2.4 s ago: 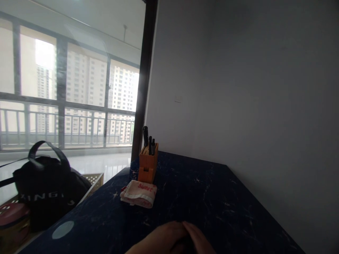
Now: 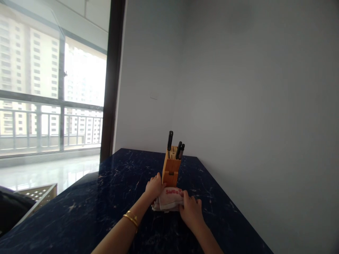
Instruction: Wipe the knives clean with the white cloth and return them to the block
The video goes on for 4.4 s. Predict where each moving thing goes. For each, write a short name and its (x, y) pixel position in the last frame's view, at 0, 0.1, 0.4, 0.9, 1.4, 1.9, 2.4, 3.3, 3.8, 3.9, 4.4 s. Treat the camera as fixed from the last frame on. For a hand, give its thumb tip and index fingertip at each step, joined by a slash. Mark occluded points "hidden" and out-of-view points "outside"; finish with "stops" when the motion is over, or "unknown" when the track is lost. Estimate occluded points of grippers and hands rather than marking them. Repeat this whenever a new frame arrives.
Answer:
white cloth with red print: (169, 199) (169, 200) (165, 200) (156, 202) (156, 202) (156, 202) (156, 202) (167, 198) (168, 200) (168, 199) (196, 197)
black-handled steel cleaver: (170, 143) (170, 143) (170, 143) (170, 143) (168, 145) (168, 133) (135, 167) (125, 191) (137, 180) (137, 179) (140, 182)
left hand: (165, 183)/(160, 175) (160, 185)/(157, 176) (150, 201)/(146, 208) (146, 211)/(143, 219) (148, 208)/(144, 221) (148, 206)/(144, 218) (133, 184)/(144, 203) (129, 198)/(129, 196) (130, 203)/(131, 201) (130, 199)/(131, 200) (134, 194)/(132, 206)
right hand: (184, 205)/(182, 196) (184, 207)/(182, 198) (183, 200)/(179, 192) (172, 183)/(168, 178) (165, 135)/(170, 134) (168, 106)/(171, 105) (144, 175)/(139, 167) (170, 208)/(165, 199) (174, 199)/(170, 198) (177, 195)/(173, 193) (211, 183)/(210, 184)

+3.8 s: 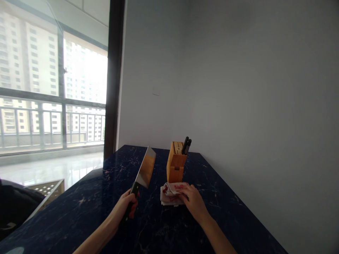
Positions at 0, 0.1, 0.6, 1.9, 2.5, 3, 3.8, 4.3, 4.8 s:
white cloth with red print: (175, 194) (176, 193) (202, 191) (191, 197) (185, 201) (187, 201) (177, 205) (184, 208) (192, 209)
black-handled steel cleaver: (144, 175) (144, 174) (147, 177) (150, 214) (156, 214) (157, 213) (156, 217) (156, 216) (156, 213)
left hand: (138, 197)/(139, 195) (139, 193)/(139, 194) (142, 188)/(141, 200) (136, 210)/(125, 229) (146, 217)/(145, 225) (146, 221)/(145, 226) (146, 220)/(138, 233) (148, 219)/(139, 232) (148, 220)/(142, 230)
right hand: (181, 193)/(177, 192) (184, 189)/(180, 188) (218, 177)/(216, 179) (181, 190)/(178, 191) (171, 206)/(166, 197) (170, 200)/(166, 196) (161, 209)/(155, 202) (167, 212)/(161, 207) (172, 214)/(168, 209)

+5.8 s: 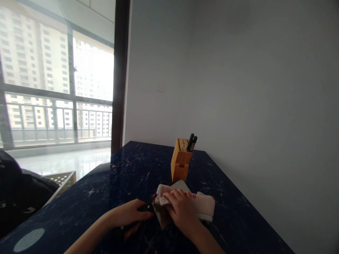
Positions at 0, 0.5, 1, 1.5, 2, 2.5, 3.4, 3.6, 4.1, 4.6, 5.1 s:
white cloth with red print: (187, 201) (188, 200) (200, 195) (192, 206) (204, 208) (203, 209) (194, 199) (199, 197) (201, 195) (204, 205) (190, 212)
left hand: (152, 213)/(145, 223) (151, 215)/(146, 224) (148, 219)/(143, 225) (147, 219)/(145, 225) (148, 218)/(146, 222) (148, 218)/(145, 223) (146, 219)/(145, 224) stops
right hand: (169, 204)/(164, 196) (171, 202)/(164, 192) (186, 193)/(181, 182) (175, 210)/(165, 201) (183, 203)/(178, 201) (183, 205)/(177, 201) (178, 199)/(170, 188) (185, 197)/(176, 184) (187, 194)/(179, 182) (187, 204)/(178, 193) (174, 219)/(163, 213)

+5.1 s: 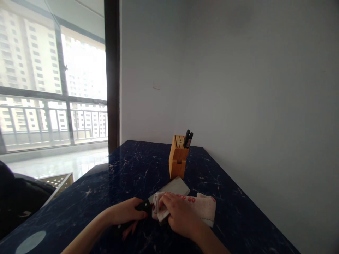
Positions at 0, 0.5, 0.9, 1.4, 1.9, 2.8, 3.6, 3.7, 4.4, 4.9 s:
white cloth with red print: (187, 207) (205, 208) (206, 209) (194, 200) (186, 199) (204, 200) (206, 206) (205, 207) (197, 207) (195, 202)
left hand: (144, 216)/(140, 223) (145, 218)/(143, 222) (144, 219)/(145, 220) (144, 219)/(143, 222) (144, 219)/(141, 223) (143, 219)/(142, 223) (146, 214)/(148, 216) (145, 215)/(148, 217) (141, 218)/(142, 223) (144, 218)/(144, 222)
right hand: (172, 214)/(161, 209) (182, 207)/(179, 208) (179, 208)/(177, 207) (176, 197)/(168, 188) (171, 202)/(160, 191) (186, 195)/(177, 184) (181, 201)/(173, 194) (178, 203)/(171, 196) (171, 211)/(164, 206) (177, 202)/(166, 189)

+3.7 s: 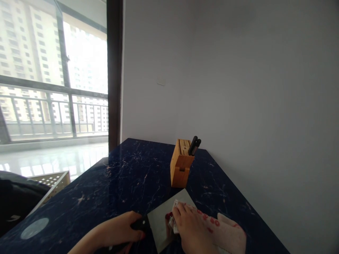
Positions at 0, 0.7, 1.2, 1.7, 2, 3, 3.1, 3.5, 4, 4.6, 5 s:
white cloth with red print: (211, 228) (202, 228) (199, 223) (200, 220) (189, 223) (198, 216) (195, 217) (193, 219) (195, 218) (211, 221) (191, 224)
black-handled steel cleaver: (159, 224) (159, 223) (158, 228) (158, 227) (157, 231) (158, 226) (157, 228) stops
left hand: (142, 236)/(144, 237) (136, 239)/(137, 245) (140, 238)/(140, 241) (140, 238)/(142, 238) (140, 238)/(141, 238) (140, 236)/(141, 238) (140, 236)/(141, 239) (140, 237)/(142, 241) (139, 239)/(141, 239) (139, 237)/(142, 238) (139, 237)/(142, 235)
right hand: (179, 220)/(171, 210) (171, 230)/(163, 222) (178, 219)/(167, 202) (179, 216)/(167, 199) (170, 225)/(156, 208) (180, 216)/(166, 198) (177, 220)/(162, 202) (178, 224)/(163, 204) (176, 215)/(165, 199) (190, 212)/(180, 197) (171, 234)/(159, 217)

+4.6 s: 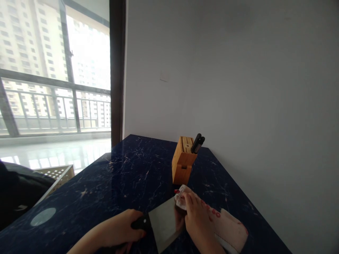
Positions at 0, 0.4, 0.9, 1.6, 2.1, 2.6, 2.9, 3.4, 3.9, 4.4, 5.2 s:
white cloth with red print: (213, 219) (192, 221) (207, 225) (201, 228) (199, 227) (202, 226) (201, 225) (206, 224) (201, 220) (194, 217) (209, 212)
black-handled steel cleaver: (161, 225) (160, 224) (160, 220) (158, 219) (156, 219) (158, 219) (158, 220) (159, 219) (160, 221) stops
right hand: (191, 210)/(182, 194) (172, 230)/(160, 213) (181, 222)/(171, 205) (177, 231)/(168, 223) (175, 235)/(166, 223) (177, 226)/(170, 220) (177, 226)/(170, 220) (181, 218)/(174, 211) (180, 217)/(170, 204) (174, 217)/(162, 200) (188, 203)/(178, 188)

